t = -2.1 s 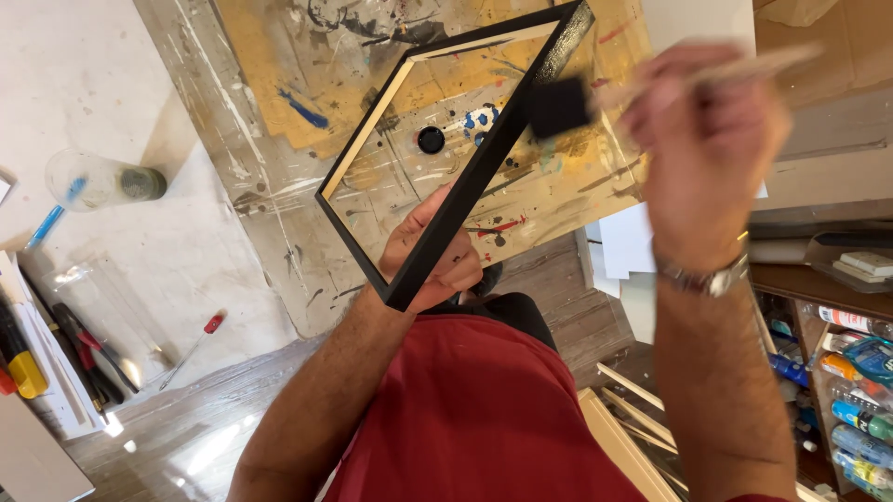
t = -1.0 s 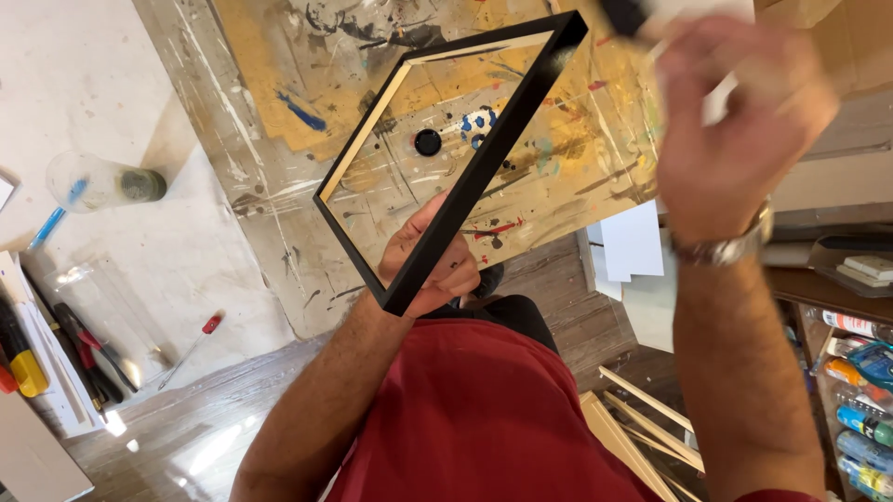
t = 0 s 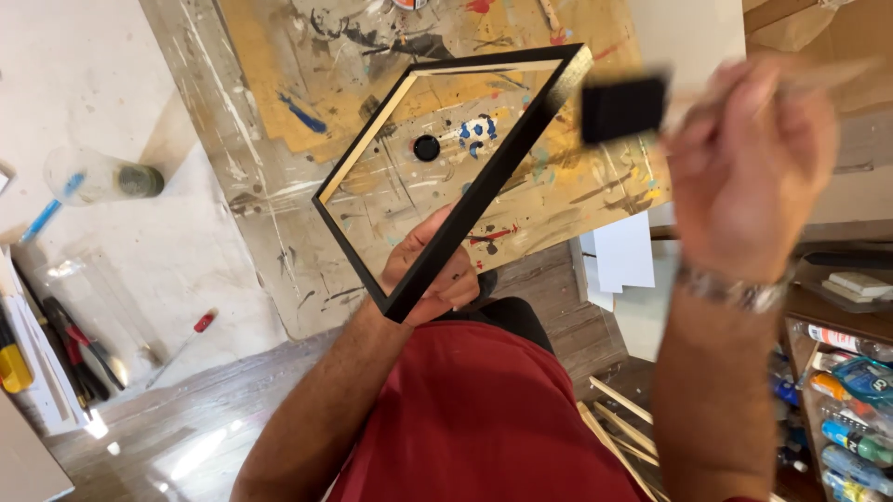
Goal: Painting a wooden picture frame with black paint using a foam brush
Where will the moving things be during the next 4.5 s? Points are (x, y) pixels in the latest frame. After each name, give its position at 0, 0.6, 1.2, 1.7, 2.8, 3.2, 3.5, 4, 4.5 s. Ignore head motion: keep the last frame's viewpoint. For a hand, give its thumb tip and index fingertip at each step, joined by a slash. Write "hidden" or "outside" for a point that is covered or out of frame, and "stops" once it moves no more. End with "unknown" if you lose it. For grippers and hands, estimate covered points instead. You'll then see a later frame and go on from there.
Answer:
black wooden picture frame: (437, 167) (475, 192) (431, 160) (413, 135) (436, 139) (437, 138) (437, 136) stops
black foam brush with wooden handle: (705, 98) (624, 212) (560, 94) (682, 133) (596, 111) (595, 132) (595, 114) (589, 120) (488, 182)
left hand: (438, 267)/(469, 200) (410, 260)/(414, 211) (384, 287)/(397, 236) (397, 239)/(392, 200) (377, 199)/(406, 196) (379, 203)/(407, 199) (377, 200)/(411, 191) (371, 198)/(381, 199) (375, 202)/(391, 203)
right hand: (757, 87)/(745, 88) (655, 209)/(642, 205) (584, 68)/(584, 82) (687, 123)/(707, 130) (596, 118)/(579, 132) (584, 125)/(583, 134) (595, 116)/(574, 127) (604, 104)/(593, 111) (487, 176)/(486, 168)

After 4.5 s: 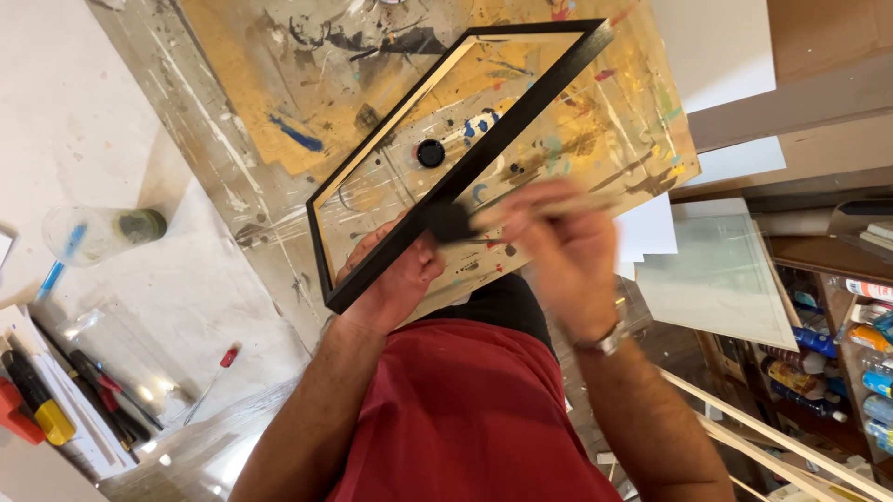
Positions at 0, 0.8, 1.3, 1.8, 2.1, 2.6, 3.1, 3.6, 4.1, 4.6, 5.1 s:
black wooden picture frame: (441, 153) (446, 156) (446, 161) (444, 160) (447, 154) (450, 162) (450, 160) (451, 163) (458, 182) (431, 191) (423, 181)
black foam brush with wooden handle: (509, 213) (474, 263) (483, 252) (579, 182) (417, 327) (414, 325) (755, 44) (369, 418) (540, 258) (575, 234) (599, 194)
left hand: (388, 237)/(404, 237) (393, 237)/(404, 243) (393, 235)/(410, 243) (393, 246)/(395, 252) (402, 240)/(426, 224) (383, 245)/(414, 259) (394, 245)/(401, 254) (396, 237)/(420, 246) (420, 262)/(434, 241) (310, 268)/(339, 239) (244, 225)/(303, 214)
right hand: (508, 208)/(505, 198) (465, 257)/(458, 253) (486, 252)/(475, 246) (579, 172)/(575, 175) (421, 352)/(394, 339) (410, 332)/(400, 319) (748, 22)/(768, 30) (360, 438)/(356, 437) (586, 245)/(549, 245) (613, 220)/(584, 220) (635, 174)/(605, 177)

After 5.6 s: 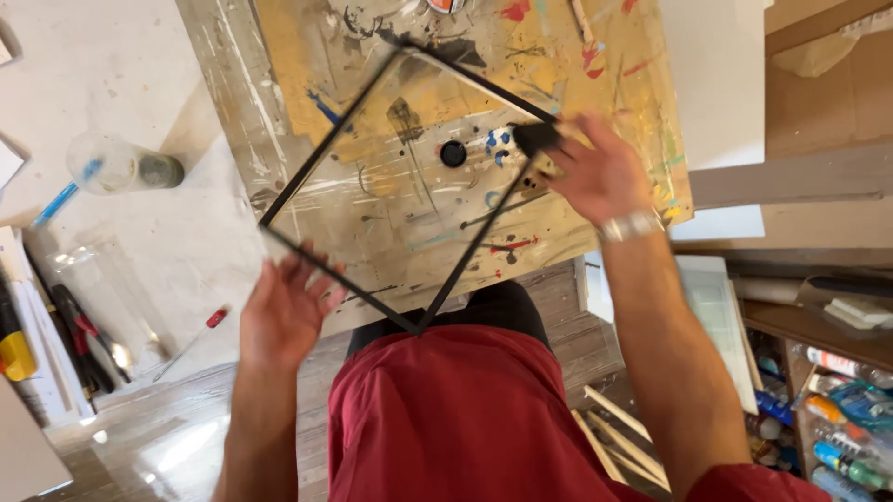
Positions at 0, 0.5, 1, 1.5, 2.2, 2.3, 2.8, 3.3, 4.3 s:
black wooden picture frame: (413, 184) (397, 178) (404, 147) (418, 149) (426, 156) (425, 157) (426, 155) (424, 154) (427, 163)
black foam brush with wooden handle: (569, 139) (595, 67) (480, 173) (646, 187) (613, 170) (537, 238) (653, 144) (619, 187) (593, 173)
left hand: (265, 262)/(301, 244) (428, 317)/(425, 252) (405, 271)/(405, 199) (427, 272)/(424, 222) (435, 268)/(442, 220) (435, 269)/(444, 223) (429, 262)/(444, 222) (428, 263)/(438, 224) (423, 248)/(457, 218)
right hand: (589, 113)/(578, 118) (616, 54)/(610, 67) (480, 181)/(470, 170) (637, 190)/(645, 237) (622, 179)/(632, 205) (542, 338)/(513, 258) (669, 144)/(652, 164) (612, 187)/(615, 199) (609, 165)/(596, 169)

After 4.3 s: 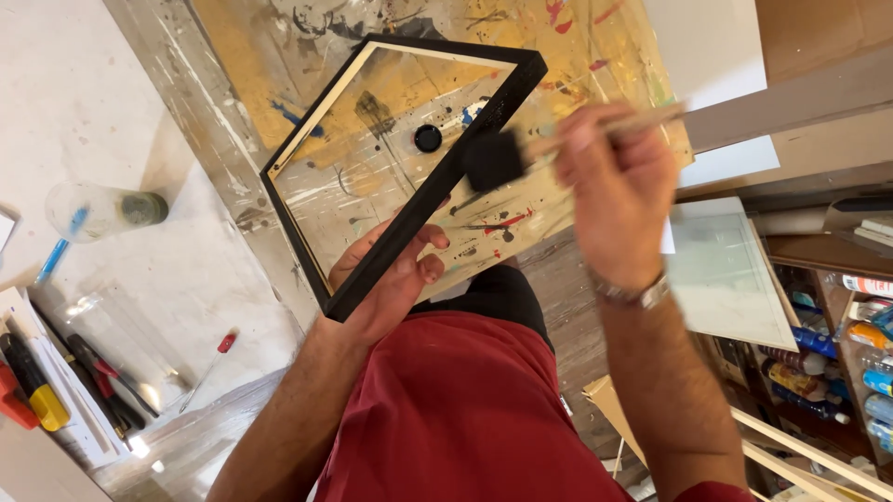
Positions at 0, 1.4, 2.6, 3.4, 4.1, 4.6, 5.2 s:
black wooden picture frame: (389, 162) (402, 168) (404, 167) (412, 171) (439, 181) (398, 141) (385, 102)
black foam brush with wooden handle: (561, 142) (464, 291) (410, 381) (570, 226) (612, 166) (635, 18) (434, 157)
left hand: (401, 250)/(432, 212) (420, 256)/(445, 195) (427, 270)/(447, 215) (428, 254)/(462, 228) (345, 268)/(353, 219) (397, 274)/(391, 245) (361, 232)/(369, 169)
right hand: (576, 130)/(563, 138) (467, 287)/(460, 279) (422, 414)/(387, 391) (614, 216)/(591, 213) (639, 160)/(620, 160) (651, 13)/(653, 12) (439, 167)/(428, 163)

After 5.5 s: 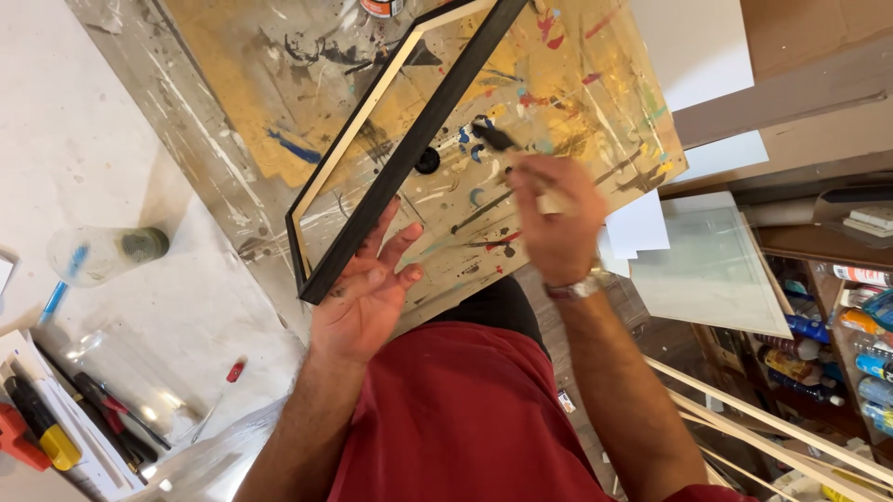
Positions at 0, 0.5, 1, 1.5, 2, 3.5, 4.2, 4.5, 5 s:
black wooden picture frame: (395, 139) (405, 139) (408, 139) (415, 144) (412, 144) stops
black foam brush with wooden handle: (516, 156) (475, 228) (505, 185) (535, 125) (574, 57) (450, 222) (438, 273) (479, 218) (500, 207)
left hand: (383, 278)/(374, 222) (382, 272)/(376, 224) (377, 270)/(383, 227) (388, 274)/(390, 231) (386, 273)/(392, 228) (376, 247)/(393, 236) (409, 259)/(422, 206) (389, 251)/(412, 210) (382, 247)/(410, 206)
right hand: (517, 172)/(517, 163) (462, 242)/(470, 228) (490, 186)/(493, 181) (537, 109)/(521, 143) (572, 59)/(565, 71) (448, 216)/(441, 211) (436, 266)/(424, 262) (488, 214)/(478, 205) (502, 206)/(498, 212)

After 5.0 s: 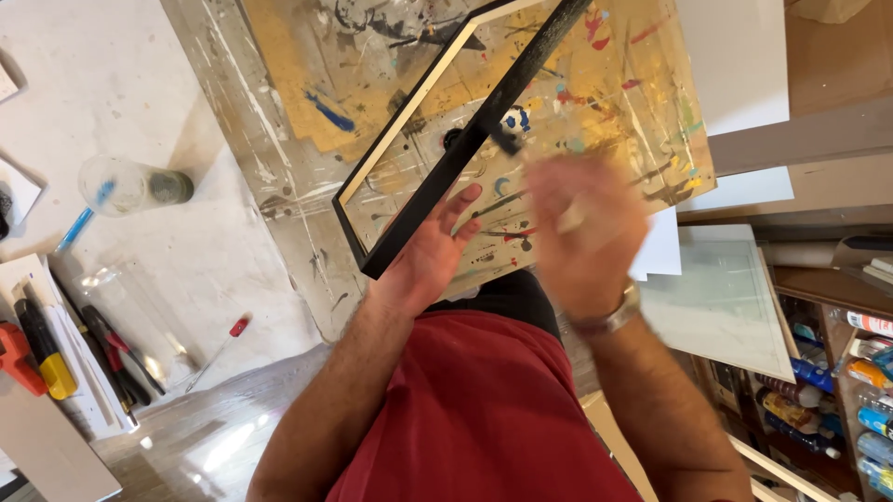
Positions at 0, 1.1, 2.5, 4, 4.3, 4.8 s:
black wooden picture frame: (449, 120) (466, 127) (503, 172) (413, 150) (408, 143) (413, 138)
black foam brush with wooden handle: (537, 174) (493, 227) (639, 183) (448, 374) (536, 159) (509, 164)
left hand: (407, 212)/(440, 176) (414, 222)/(456, 175) (383, 269)/(390, 223) (404, 272)/(397, 231) (393, 262)/(388, 229) (382, 259)/(392, 227)
right hand: (539, 173)/(534, 180) (502, 316)/(478, 244) (671, 183)/(655, 176) (462, 388)/(435, 386) (532, 158)/(530, 153) (504, 169)/(498, 157)

